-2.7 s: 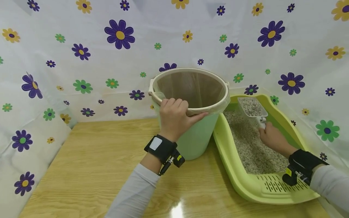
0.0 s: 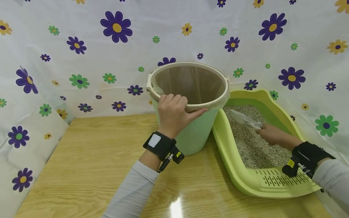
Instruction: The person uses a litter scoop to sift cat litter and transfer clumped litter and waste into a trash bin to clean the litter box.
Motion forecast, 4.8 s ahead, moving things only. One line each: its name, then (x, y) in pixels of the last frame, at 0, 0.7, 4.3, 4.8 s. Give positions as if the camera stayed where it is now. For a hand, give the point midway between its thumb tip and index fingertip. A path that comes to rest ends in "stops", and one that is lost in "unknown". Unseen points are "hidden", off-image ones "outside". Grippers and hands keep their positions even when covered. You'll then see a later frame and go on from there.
white slotted litter scoop: (245, 120) (254, 106) hidden (243, 114)
right hand: (246, 133) (250, 119) unknown

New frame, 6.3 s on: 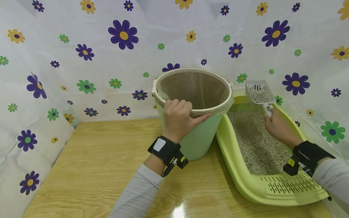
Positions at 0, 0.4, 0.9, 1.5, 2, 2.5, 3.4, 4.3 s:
white slotted litter scoop: (261, 95) (265, 88) (265, 93) (262, 102) (260, 105) (247, 65) (195, 78) (253, 76)
right hand: (254, 114) (259, 109) (260, 113) (253, 118) (253, 119) (245, 87) (213, 82) (248, 99)

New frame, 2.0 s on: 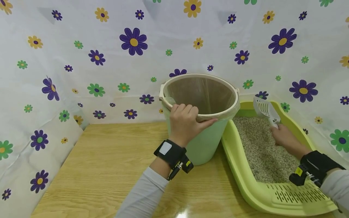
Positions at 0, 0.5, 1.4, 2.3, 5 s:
white slotted litter scoop: (267, 111) (254, 71) (201, 83) (260, 81) (262, 127)
right hand: (260, 124) (252, 93) (220, 87) (254, 104) (257, 144)

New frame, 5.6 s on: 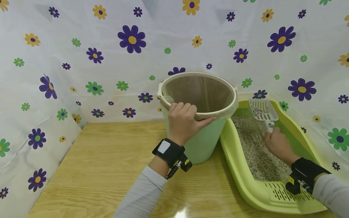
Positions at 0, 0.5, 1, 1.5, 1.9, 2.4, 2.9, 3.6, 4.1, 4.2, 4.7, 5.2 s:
white slotted litter scoop: (264, 113) (269, 104) (275, 98) (267, 107) (261, 111) (261, 111) (259, 122) (263, 97) (215, 69) (208, 71) (196, 81) (227, 67)
right hand: (258, 130) (261, 126) (265, 120) (268, 128) (267, 130) (266, 130) (254, 136) (260, 113) (229, 90) (225, 90) (216, 89) (232, 87)

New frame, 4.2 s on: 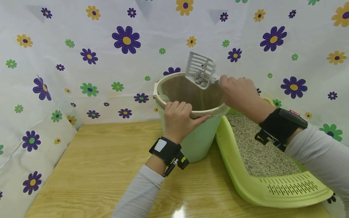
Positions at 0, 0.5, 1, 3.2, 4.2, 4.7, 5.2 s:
white slotted litter scoop: (201, 71) (190, 80) (220, 66) (227, 163) stops
mint green trash bin: (192, 117) (192, 116) (192, 118) (170, 110) stops
yellow-green litter box: (267, 151) (267, 151) (267, 151) (266, 151) (242, 158) stops
left hand: (191, 117) (191, 117) (191, 117) (241, 186) (232, 208) (226, 205) (200, 192)
right hand: (219, 89) (210, 88) (225, 86) (294, 163) unknown

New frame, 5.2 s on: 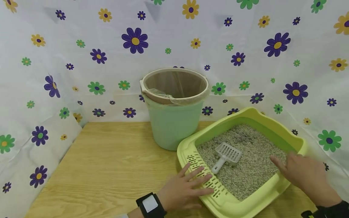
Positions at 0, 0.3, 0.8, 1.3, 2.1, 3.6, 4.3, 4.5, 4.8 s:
white slotted litter scoop: (227, 155) (227, 155) (227, 155) (227, 155) (227, 155) (227, 155) (227, 155) (227, 155) (187, 127)
mint green trash bin: (174, 109) (174, 109) (174, 109) (174, 109) (174, 109) (158, 112) (155, 111) (154, 111) (152, 110)
yellow-green litter box: (242, 160) (242, 160) (243, 161) (260, 170) (262, 166) (247, 141) (244, 142) stops
left hand: (201, 191) (228, 207) (228, 208) (205, 202) unknown
right hand: (266, 158) (257, 161) (262, 168) (251, 189) (244, 193) (227, 161) (208, 122) (205, 130) (205, 132)

